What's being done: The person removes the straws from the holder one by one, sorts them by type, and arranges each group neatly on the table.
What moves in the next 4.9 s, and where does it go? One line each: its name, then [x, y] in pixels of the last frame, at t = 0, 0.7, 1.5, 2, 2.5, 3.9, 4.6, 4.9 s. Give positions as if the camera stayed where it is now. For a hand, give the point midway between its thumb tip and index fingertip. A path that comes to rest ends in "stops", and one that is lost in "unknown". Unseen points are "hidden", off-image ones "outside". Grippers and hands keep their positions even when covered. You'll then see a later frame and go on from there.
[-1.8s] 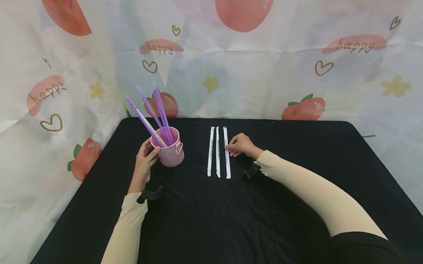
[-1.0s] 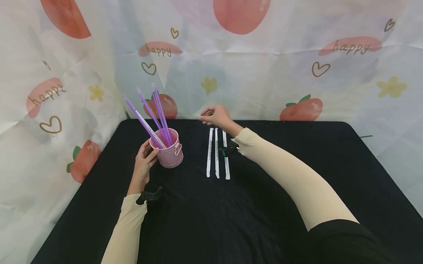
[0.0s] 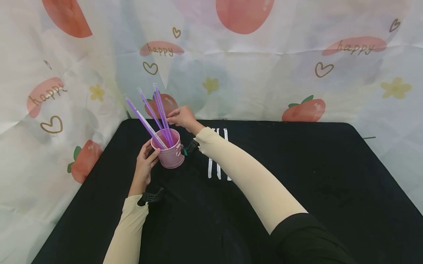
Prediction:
purple wrapped straw: [165, 116] [165, 110] [181, 85] [214, 93] [250, 112] [260, 152] stops
right hand: [175, 119] [173, 115] [186, 86] [217, 94] [254, 111] [264, 143] stops

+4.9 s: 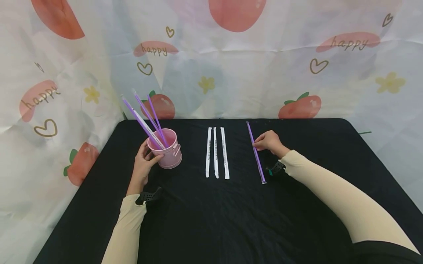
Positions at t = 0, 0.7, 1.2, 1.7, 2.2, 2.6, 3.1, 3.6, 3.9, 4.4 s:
right hand: [261, 145] [263, 146] [266, 146] [269, 144] [264, 133] [236, 122] [197, 115] [170, 121] [161, 128] [158, 132]

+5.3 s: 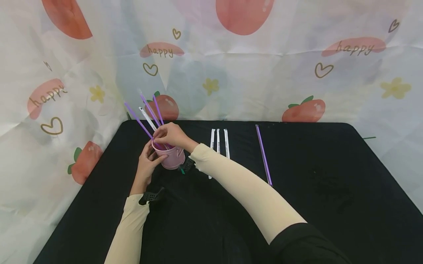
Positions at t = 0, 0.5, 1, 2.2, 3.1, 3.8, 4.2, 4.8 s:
purple wrapped straw: [145, 129] [142, 133] [146, 123] [170, 91] [205, 103] [233, 122] [252, 127] [269, 134]
right hand: [163, 139] [162, 144] [163, 136] [179, 103] [213, 115] [241, 132] [259, 135] [276, 139]

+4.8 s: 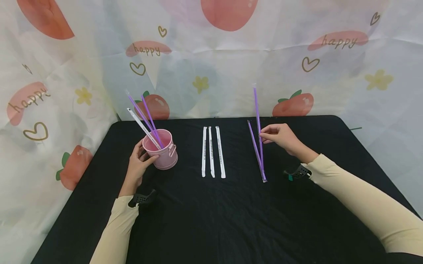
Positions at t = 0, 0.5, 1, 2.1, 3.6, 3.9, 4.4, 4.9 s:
purple wrapped straw: [259, 130] [265, 133] [268, 146] [267, 151] [265, 151] [260, 150] stops
right hand: [266, 135] [273, 136] [275, 146] [274, 152] [271, 151] [272, 148] [268, 137] [241, 127]

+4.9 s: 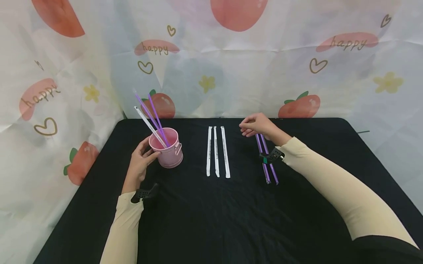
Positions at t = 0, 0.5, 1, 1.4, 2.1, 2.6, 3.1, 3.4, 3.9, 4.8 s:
purple wrapped straw: [159, 120] [159, 120] [159, 120] [159, 120] [159, 120] [159, 120] [159, 120] [159, 120] [148, 123] [147, 119]
right hand: [247, 127] [207, 119] [173, 122] [163, 125] [161, 127] [159, 132] [157, 133] [157, 133] [158, 136] [159, 129]

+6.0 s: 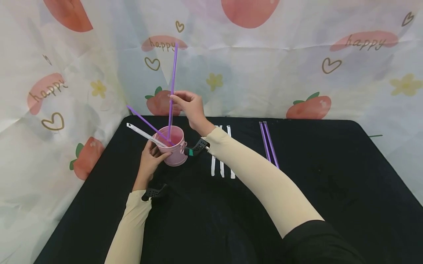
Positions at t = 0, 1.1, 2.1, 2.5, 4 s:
purple wrapped straw: [172, 93] [228, 94] [272, 129] [285, 140] [284, 152]
right hand: [179, 96] [234, 100] [277, 127] [288, 136] [288, 147]

